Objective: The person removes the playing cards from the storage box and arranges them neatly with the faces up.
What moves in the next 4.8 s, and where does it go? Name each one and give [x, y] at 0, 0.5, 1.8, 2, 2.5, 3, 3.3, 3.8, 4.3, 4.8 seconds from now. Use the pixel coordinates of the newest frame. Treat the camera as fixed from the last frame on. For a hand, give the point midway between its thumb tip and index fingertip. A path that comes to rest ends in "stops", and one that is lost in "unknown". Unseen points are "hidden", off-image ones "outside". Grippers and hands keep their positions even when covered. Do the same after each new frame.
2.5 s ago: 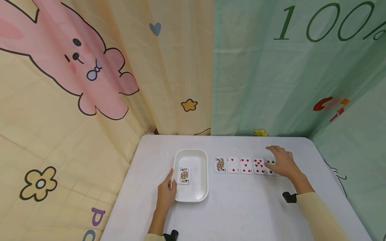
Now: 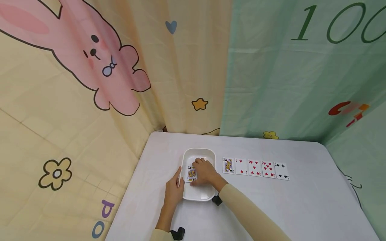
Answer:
queen of clubs playing card: [192, 174] [193, 171] [286, 168] [298, 172] stops
right hand: [190, 175] [192, 172] [286, 170] [299, 174] [298, 174] [297, 173] [297, 173] [299, 169] [269, 155] [222, 161]

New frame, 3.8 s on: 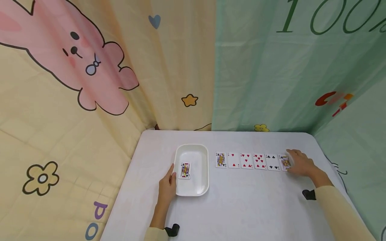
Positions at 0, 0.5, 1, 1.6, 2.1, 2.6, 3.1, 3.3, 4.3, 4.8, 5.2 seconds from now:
king of clubs playing card: [185, 170] [185, 170] [185, 170] [185, 170] [185, 170] [184, 171] [185, 171] [184, 170] [208, 160] [222, 175] [221, 180]
right hand: [288, 161] [259, 149] [213, 156] [188, 164] [183, 167] [183, 173] [182, 172] [182, 172] [207, 161] [223, 176] [221, 182]

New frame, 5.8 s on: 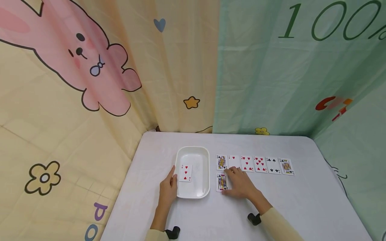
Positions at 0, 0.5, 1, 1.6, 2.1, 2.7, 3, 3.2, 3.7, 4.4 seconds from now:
three of hearts playing card: [186, 173] [186, 173] [186, 173] [186, 173] [186, 173] [186, 173] [186, 173] [185, 172] [187, 171] [225, 167]
right hand: [222, 182] [218, 168] [197, 162] [186, 170] [182, 174] [183, 175] [182, 175] [182, 175] [186, 172] [225, 169]

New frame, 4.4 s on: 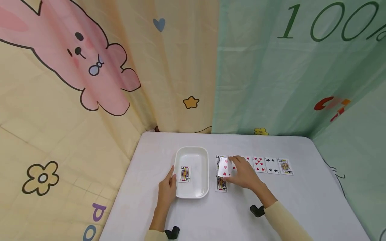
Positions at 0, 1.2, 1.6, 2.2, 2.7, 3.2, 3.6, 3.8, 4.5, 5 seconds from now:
three of hearts playing card: [224, 167] [237, 183] stops
right hand: [224, 169] [236, 183] [236, 183] [239, 179] [224, 167] [202, 162] [191, 165] [188, 167] [184, 174] [184, 174]

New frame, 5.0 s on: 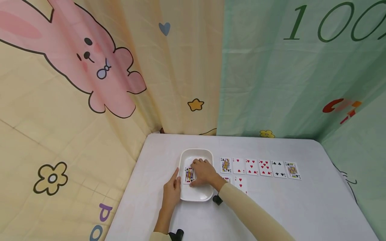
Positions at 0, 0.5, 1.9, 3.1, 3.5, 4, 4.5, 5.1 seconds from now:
king of spades playing card: [189, 175] [189, 174] [249, 178] [256, 187] stops
right hand: [189, 176] [189, 175] [250, 180] [257, 188] [255, 184] [243, 174] [220, 164] [196, 167]

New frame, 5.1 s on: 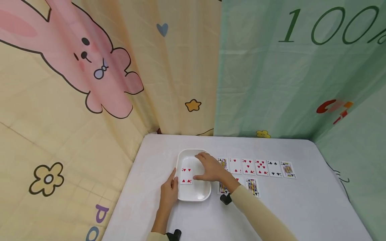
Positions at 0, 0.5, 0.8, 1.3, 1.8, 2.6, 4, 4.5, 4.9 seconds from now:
four of hearts playing card: [187, 176] [187, 176] [187, 176] [186, 177] [186, 174] [211, 165] [267, 187] stops
right hand: [193, 167] [186, 173] [185, 177] [186, 178] [185, 176] [211, 167] [268, 189] stops

